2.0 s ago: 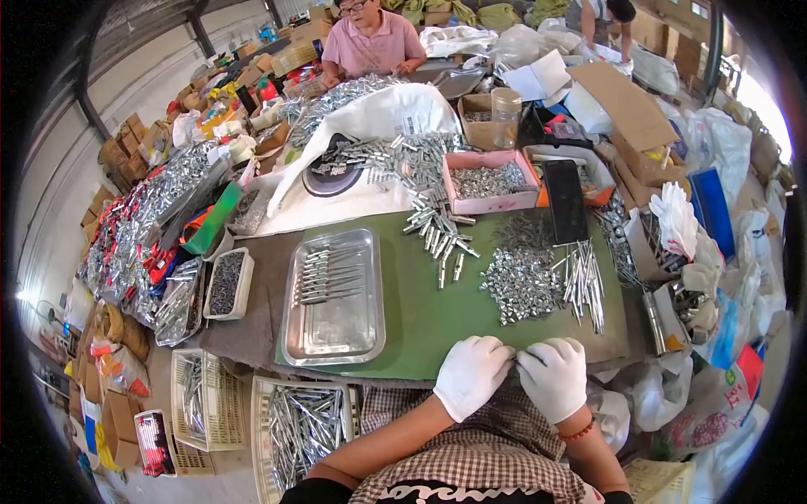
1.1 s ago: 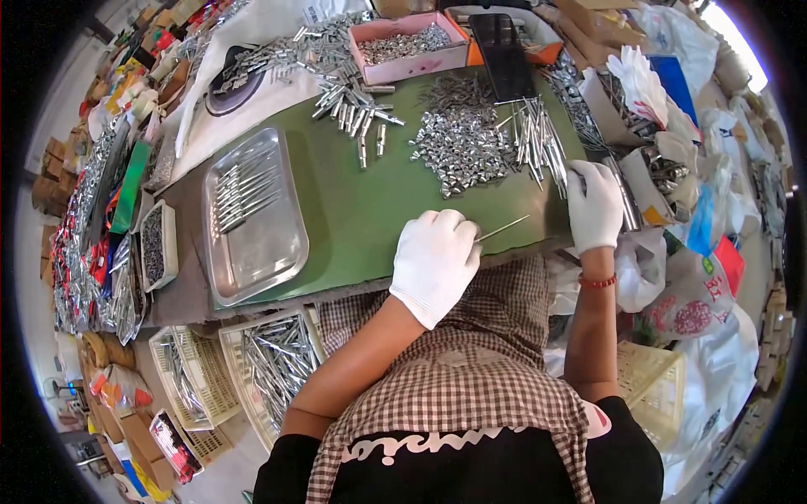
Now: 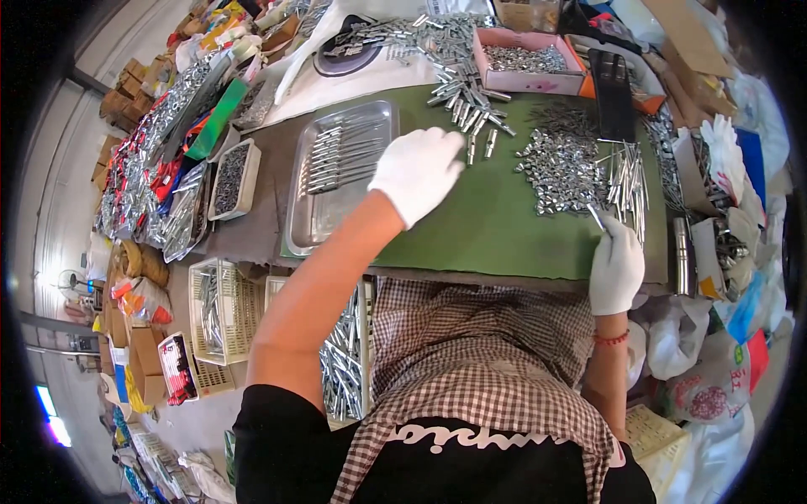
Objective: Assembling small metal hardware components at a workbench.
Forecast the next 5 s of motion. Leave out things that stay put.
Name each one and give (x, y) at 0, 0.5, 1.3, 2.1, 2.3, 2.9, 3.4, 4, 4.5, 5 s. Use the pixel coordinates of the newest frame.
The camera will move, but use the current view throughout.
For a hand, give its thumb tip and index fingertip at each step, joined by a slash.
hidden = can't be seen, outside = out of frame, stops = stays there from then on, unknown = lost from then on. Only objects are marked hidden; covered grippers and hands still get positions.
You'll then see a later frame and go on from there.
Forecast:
short metal barrel: (472, 150) (538, 222) (547, 257) (548, 256) (549, 255) (556, 256) (443, 222) (328, 193) (325, 193) (321, 194)
thin metal rod: (596, 219) (573, 250) (563, 257) hidden hidden (583, 254) (487, 224) (356, 191) (364, 190) (364, 190)
short metal barrel: (490, 144) (490, 144) (490, 144) (490, 144) (490, 144) (490, 144) (490, 144) (490, 144) (490, 144) (532, 212)
left hand: (456, 165)/(450, 151) (516, 235)/(517, 225) (535, 265)/(538, 256) (536, 265)/(539, 255) (536, 265)/(540, 255) (547, 266)/(550, 252) (453, 223)/(447, 214) (324, 181)/(322, 172) (357, 141)/(341, 129) (479, 137)/(478, 132)
right hand: (609, 236)/(606, 220) (595, 257)/(588, 246) (578, 261)/(579, 255) (564, 258)/(569, 252) (563, 256)/(565, 249) (662, 253)/(669, 238) (649, 217)/(655, 216) (650, 227)/(656, 222) (637, 233)/(643, 228) (637, 233)/(643, 225)

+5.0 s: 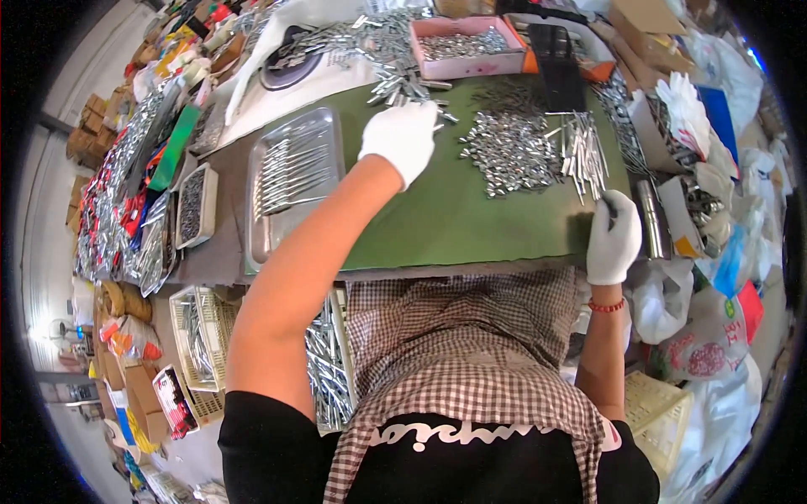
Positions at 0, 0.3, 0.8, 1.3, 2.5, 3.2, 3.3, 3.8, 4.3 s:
short metal barrel: (485, 194) (514, 239) stops
thin metal rod: (607, 203) (540, 230) (542, 234) (537, 237) (552, 234) (549, 233) (549, 233) (539, 235) hidden
left hand: (425, 129)/(424, 125) (497, 246)/(503, 235) (505, 248)/(509, 238) (504, 250)/(508, 238) (508, 247)/(508, 239) (505, 249)/(507, 236) (505, 249)/(507, 236) (506, 249)/(508, 236) (504, 250)/(503, 243)
right hand: (602, 203)/(607, 194) (562, 231)/(562, 224) (564, 236)/(563, 230) (558, 233)/(559, 225) (562, 168)/(559, 160) (571, 199)/(564, 195) (573, 198)/(566, 194) (549, 219)/(549, 213) (528, 241)/(521, 232)

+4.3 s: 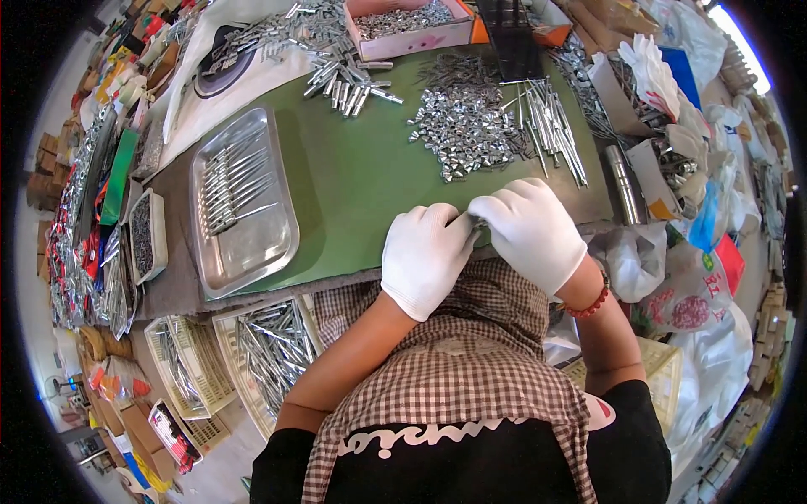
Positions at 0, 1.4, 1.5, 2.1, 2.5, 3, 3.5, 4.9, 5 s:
thick steel cylinder tool: (622, 185) (574, 181) (591, 177) (603, 176) (611, 175) (621, 174) stops
short metal barrel: (479, 223) (480, 219) (481, 219) (487, 223) (354, 220) (234, 223) hidden (225, 233) (225, 233)
thin metal rod: hidden (513, 205) (516, 204) (515, 208) (391, 205) (259, 211) hidden (258, 213) (258, 213)
thin metal rod: hidden hidden hidden hidden hidden hidden (526, 168) (489, 214) (489, 214)
left hand: (468, 235)/(465, 227) (470, 233)/(468, 219) (470, 233)/(468, 219) (480, 231)/(481, 219) (405, 232)/(399, 227) (230, 231)/(228, 226) (315, 100)/(315, 96) (453, 230)/(452, 223) (453, 230)/(452, 223)
right hand: (492, 223)/(484, 214) (558, 215)/(585, 171) (576, 200)/(601, 165) (585, 161)/(591, 157) (591, 156)/(598, 149) (580, 152)/(579, 143) (539, 181)/(539, 169) (509, 214)/(507, 208) (507, 213)/(506, 208)

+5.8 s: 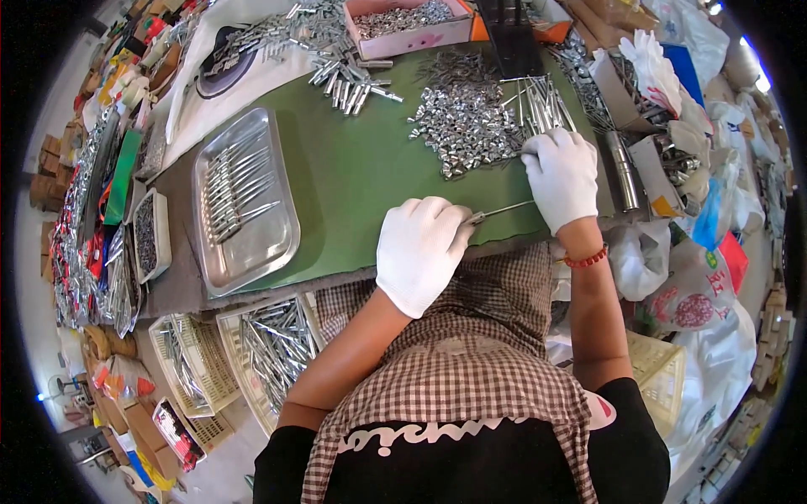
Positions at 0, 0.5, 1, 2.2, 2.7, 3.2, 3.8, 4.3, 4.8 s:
thick steel cylinder tool: (622, 171) (622, 171) (622, 171) (506, 225) (501, 224) (568, 199) (630, 176) stops
short metal barrel: (475, 219) (472, 217) hidden (474, 217) (471, 216) (478, 217) (235, 227) (232, 233) (228, 239)
thin metal rod: (508, 208) (486, 211) hidden (520, 196) (517, 194) (509, 200) (261, 210) (259, 216) (258, 222)
left hand: (464, 229)/(462, 222) (462, 233)/(459, 222) (460, 234)/(453, 229) (464, 230)/(463, 221) (465, 228)/(461, 222) (473, 224)/(473, 213) (241, 235)/(238, 229) (264, 201)/(264, 184) (363, 102)/(360, 102)
right hand: (529, 154)/(530, 151) (491, 214)/(480, 205) (488, 220)/(472, 209) (512, 257)/(517, 200) (505, 260)/(515, 201) (602, 149)/(609, 134) (579, 114)/(586, 111) (558, 177)/(551, 159) (524, 194)/(519, 183)

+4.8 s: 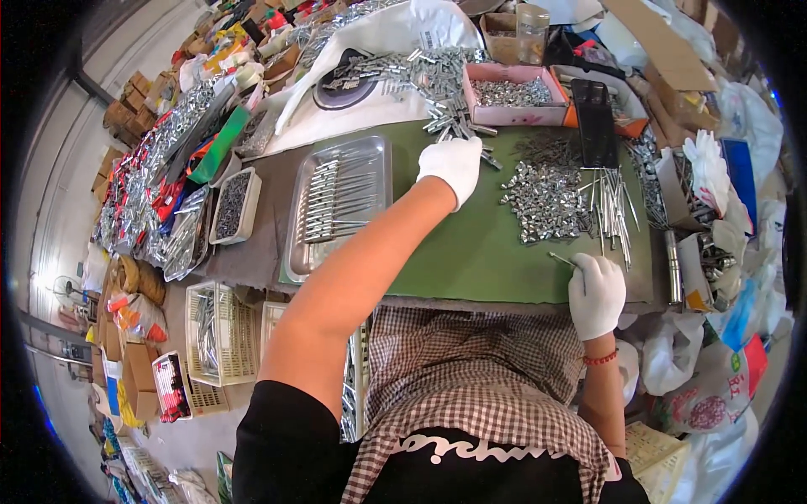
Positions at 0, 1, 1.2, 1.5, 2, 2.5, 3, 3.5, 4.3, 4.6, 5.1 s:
thick steel cylinder tool: (673, 267) (673, 267) (673, 267) (673, 267) (673, 267) (673, 267) (673, 267) (674, 254) (575, 295) (656, 256) (678, 266)
thin metal rod: (562, 260) (561, 278) (559, 280) (556, 282) (567, 279) stops
left hand: (466, 157)/(463, 157) (524, 292)/(527, 278) (526, 288)/(529, 278) (525, 290)/(529, 280) (526, 291)/(531, 280) (528, 290)/(530, 280) (522, 291)/(517, 286) (529, 289)/(533, 279) (528, 289)/(532, 277) (525, 289)/(528, 278) (533, 288)/(536, 278)
right hand: (581, 269)/(579, 259) (577, 284)/(576, 279) (577, 285)/(577, 279) (572, 285)/(572, 279) (598, 238)/(600, 235) (561, 279)/(556, 270) (545, 293)/(539, 275) (668, 270)/(683, 246) (559, 325)/(578, 274) (640, 275)/(663, 252) (642, 199)/(650, 200)

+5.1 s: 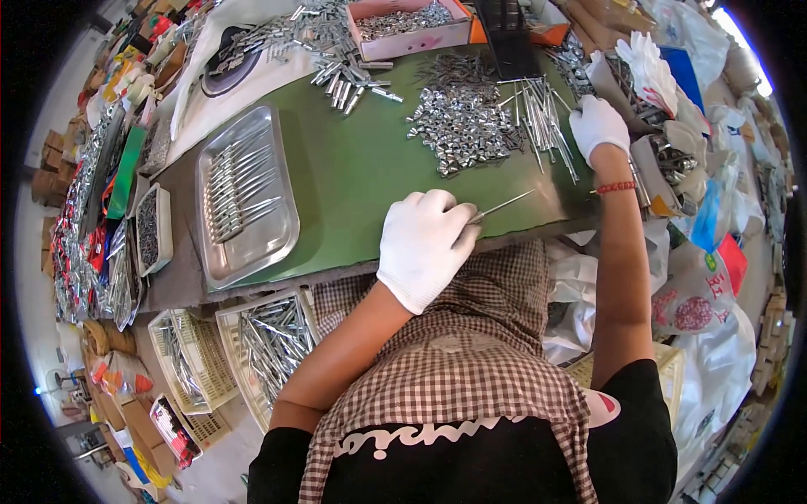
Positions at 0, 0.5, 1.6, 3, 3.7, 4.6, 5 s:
short metal barrel: (477, 218) (302, 215) (232, 228) (490, 185) (472, 197) (294, 226) (250, 235)
thin metal rod: (507, 203) (340, 194) (205, 180) (525, 158) (506, 179) (264, 227) (270, 231)
left hand: (471, 226)/(471, 214) (307, 222)/(300, 216) (217, 224)/(226, 207) (485, 195)/(481, 185) (476, 204)/(471, 185) (249, 241)/(245, 235) (248, 238)/(246, 233)
right hand: (577, 109)/(585, 109) (598, 173)/(599, 161) (591, 171)/(592, 159) (544, 171)/(550, 151) (534, 166)/(528, 159) (537, 188)/(530, 180) (541, 191)/(533, 181)

